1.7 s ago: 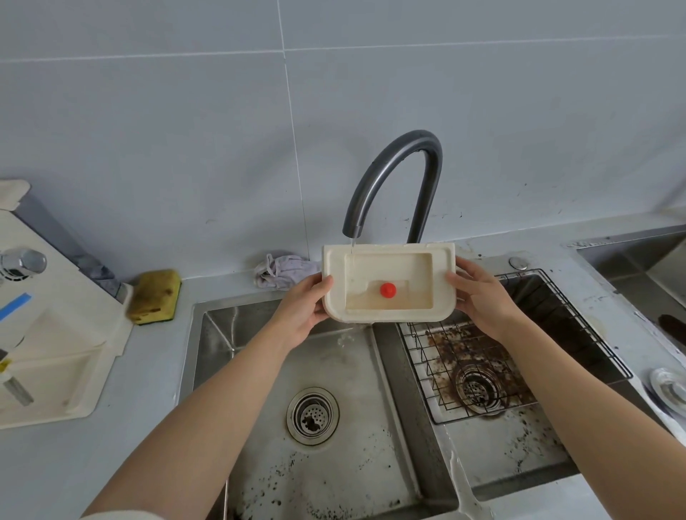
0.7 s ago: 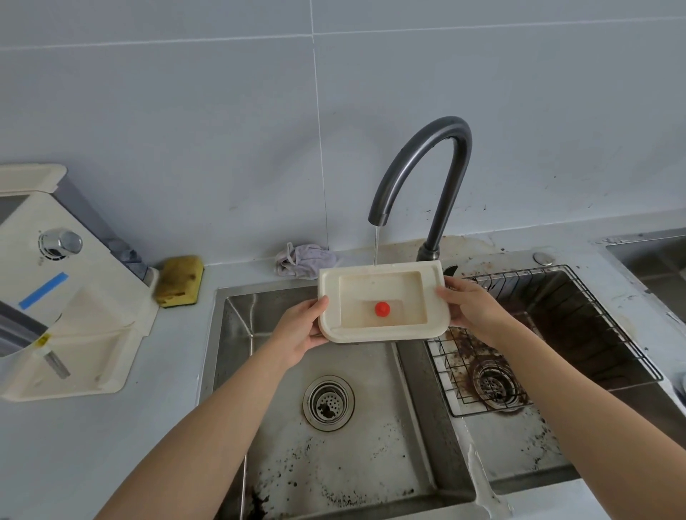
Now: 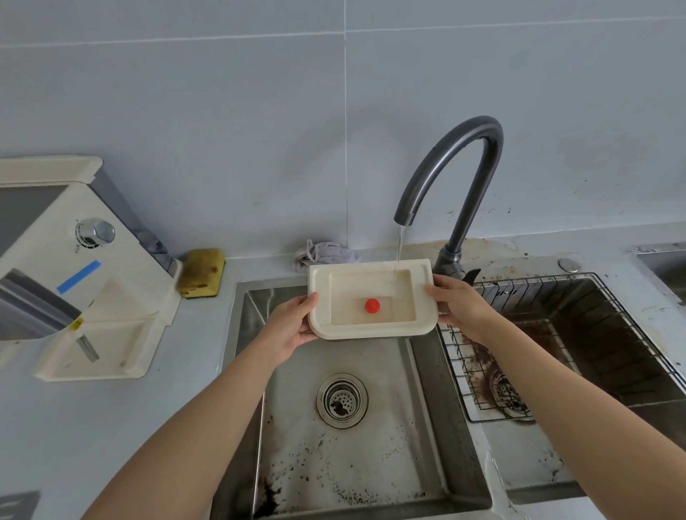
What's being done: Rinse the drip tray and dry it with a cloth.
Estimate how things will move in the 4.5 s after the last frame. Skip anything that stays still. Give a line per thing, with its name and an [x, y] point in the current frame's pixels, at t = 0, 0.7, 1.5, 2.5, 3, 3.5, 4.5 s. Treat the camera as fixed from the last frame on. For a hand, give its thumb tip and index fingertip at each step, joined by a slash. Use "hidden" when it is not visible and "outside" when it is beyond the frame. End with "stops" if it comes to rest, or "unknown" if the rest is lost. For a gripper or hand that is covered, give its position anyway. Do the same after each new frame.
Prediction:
cream drip tray with red float: [372, 299] [353, 284] [365, 278] [419, 281] [425, 267] [425, 260] [384, 276]
left hand: [319, 296]/[324, 297] [298, 285]/[302, 280] [312, 265]/[309, 257] [364, 264]/[367, 264] [373, 240]/[375, 242] [380, 228]/[379, 228] [329, 270]/[334, 269]
right hand: [423, 286]/[414, 276] [406, 271]/[399, 254] [419, 276]/[407, 260] [476, 280]/[465, 267] [480, 277]/[470, 264] [478, 279]/[470, 264] [439, 267]/[434, 252]

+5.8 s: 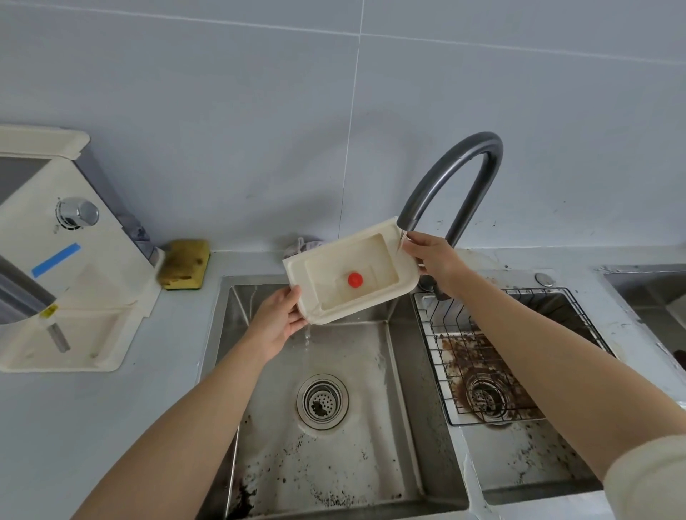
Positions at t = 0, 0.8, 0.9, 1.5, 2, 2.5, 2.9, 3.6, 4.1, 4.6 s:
cream drip tray with red float: [352, 272] [351, 262] [350, 258] [351, 260] [341, 293] [346, 332] [364, 332] [374, 316] [368, 310] [356, 313]
dark faucet lever handle: hidden hidden hidden hidden [457, 288] [457, 288] [457, 288] [456, 285] [450, 276] [454, 283]
left hand: [300, 289]/[307, 288] [295, 269]/[296, 266] [295, 264]/[295, 260] [295, 259]/[294, 264] [286, 291]/[286, 299] [297, 338]/[300, 339] [314, 334]/[317, 337] [325, 311]/[328, 316] [319, 308]/[321, 314] [305, 311]/[307, 317]
right hand: [402, 242]/[395, 233] [406, 241]/[400, 227] [407, 237]/[401, 224] [406, 237]/[395, 231] [391, 272]/[382, 267] [396, 311]/[390, 303] [421, 312]/[411, 312] [461, 261]/[440, 275] [448, 246]/[436, 258] [388, 338]/[396, 290]

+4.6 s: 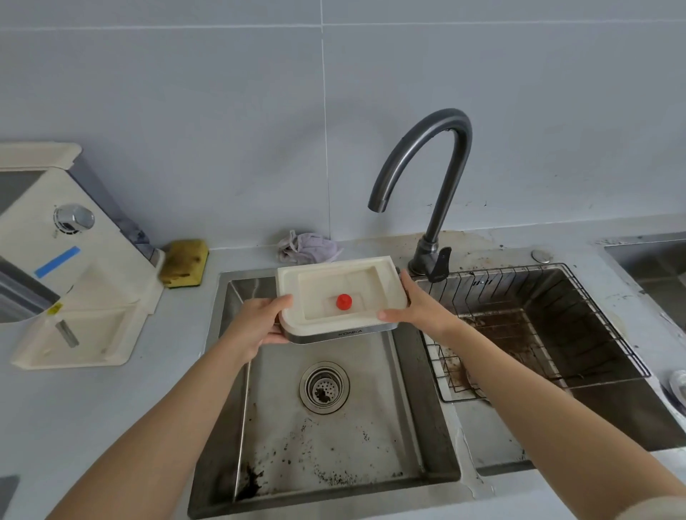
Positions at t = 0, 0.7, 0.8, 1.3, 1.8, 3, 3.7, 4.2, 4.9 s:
cream drip tray with red float: [342, 297] [324, 327] [322, 329] [327, 338] [328, 342] [288, 316] [257, 313] [248, 320] [273, 311]
pale lilac cloth: [310, 249] [310, 249] [310, 249] [310, 249] [310, 249] [310, 249] [310, 249] [297, 252] [279, 241]
left hand: [292, 298]/[295, 304] [292, 333]/[272, 297] [292, 334]/[273, 296] [290, 309]/[272, 325] [288, 303]/[260, 329] [226, 311]/[247, 308] [188, 314]/[214, 307] [179, 324]/[203, 318] [206, 307]/[231, 306]
right hand: [371, 319]/[381, 274] [355, 344]/[353, 327] [354, 341]/[352, 334] [359, 320]/[365, 353] [357, 313]/[367, 355] [320, 344]/[326, 292] [298, 247]/[301, 224] [299, 258]/[289, 241] [269, 238]/[276, 226]

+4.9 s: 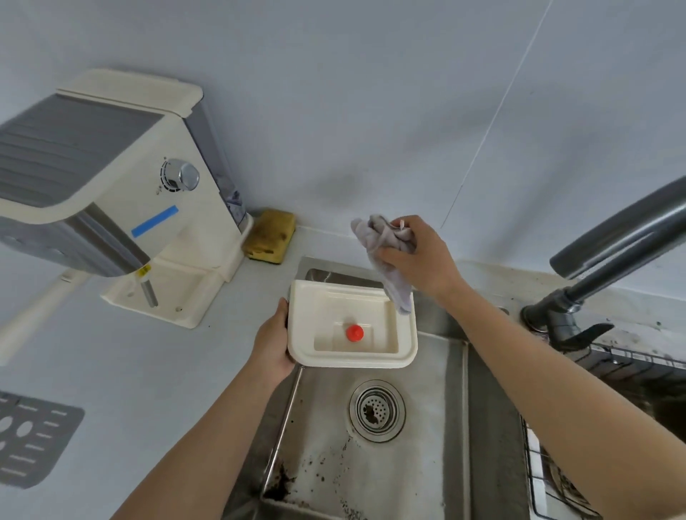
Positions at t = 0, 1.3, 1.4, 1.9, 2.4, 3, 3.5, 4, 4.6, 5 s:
cream drip tray with red float: [353, 325] [341, 331] [344, 335] [359, 352] [346, 336] [343, 334] [372, 347] [381, 346] [386, 342] [375, 338]
pale lilac cloth: [386, 252] [406, 357] [404, 342] [342, 324] [414, 328] [421, 378] [398, 370] [396, 385] [402, 358] [428, 362]
left hand: [284, 299]/[310, 306] [267, 301]/[295, 311] [270, 303]/[298, 314] [287, 312]/[312, 326] [269, 306]/[297, 317] [266, 302]/[295, 313] [298, 303]/[327, 319] [310, 298]/[337, 316] [313, 297]/[340, 313] [298, 294]/[324, 312]
right hand: [378, 247]/[389, 234] [404, 354]/[382, 335] [399, 336]/[378, 309] [357, 336]/[329, 312] [404, 323]/[395, 297] [403, 351]/[394, 342] [386, 334]/[389, 350] [379, 384]/[347, 356] [375, 335]/[366, 313] [407, 333]/[409, 332]

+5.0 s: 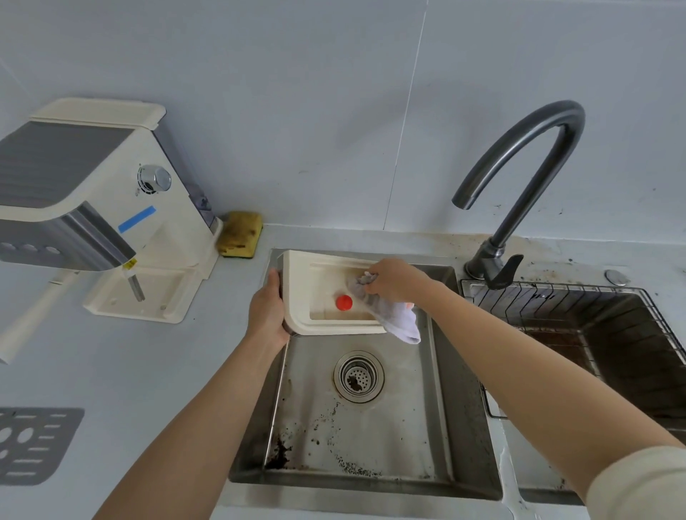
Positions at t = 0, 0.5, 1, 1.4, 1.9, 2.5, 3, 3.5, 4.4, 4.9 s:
cream drip tray with red float: [341, 295] [329, 289] [328, 281] [330, 272] [311, 278] [315, 311] [309, 297] [315, 296] [350, 326] [364, 370]
pale lilac cloth: [386, 307] [373, 317] [309, 302] [333, 283] [387, 278] [389, 255] [351, 234] [354, 243] [363, 239] [363, 239]
left hand: [270, 268]/[295, 279] [268, 272]/[291, 277] [270, 288]/[295, 283] [282, 285]/[293, 273] [254, 270]/[269, 264] [258, 288]/[273, 293] [250, 279]/[267, 285] [257, 282]/[276, 287] [282, 305]/[303, 306] [326, 362]/[318, 336]
right hand: [366, 285]/[369, 288] [349, 291]/[359, 300] [297, 301]/[308, 280] [322, 324]/[328, 297] [384, 262]/[387, 244] [381, 235]/[380, 228] [351, 236]/[341, 223] [357, 242]/[346, 222] [380, 369]/[377, 302] [395, 390]/[386, 365]

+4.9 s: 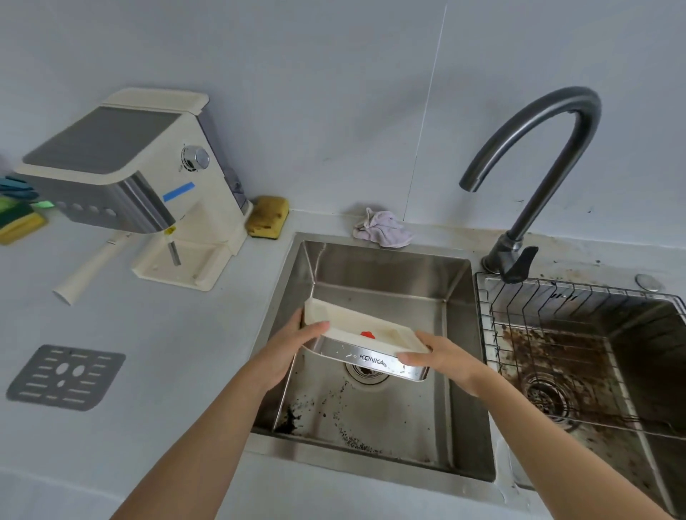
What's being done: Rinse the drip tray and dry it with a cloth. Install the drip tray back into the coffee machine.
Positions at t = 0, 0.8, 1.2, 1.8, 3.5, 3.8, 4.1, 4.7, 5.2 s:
cream drip tray with red float: [366, 340] [209, 347] [141, 390] [151, 403] stops
perforated metal drip grate: [66, 377] [66, 377] [66, 377] [66, 377] [49, 380] [44, 371] [100, 379] [169, 399] [170, 397]
left hand: [331, 328]/[328, 309] [170, 381]/[186, 321] [94, 432]/[125, 365] [109, 440]/[119, 363] [2, 372]/outside outside [48, 374]/[33, 378] [122, 393]/[91, 396] [126, 383]/[94, 384]
right hand: [394, 361]/[389, 340] [221, 380]/[259, 324] [139, 435]/[206, 361] [150, 452]/[217, 374] [76, 376]/[93, 368] [74, 363]/[99, 354] [126, 369]/[150, 361] [200, 390]/[223, 388] [198, 393]/[226, 389]

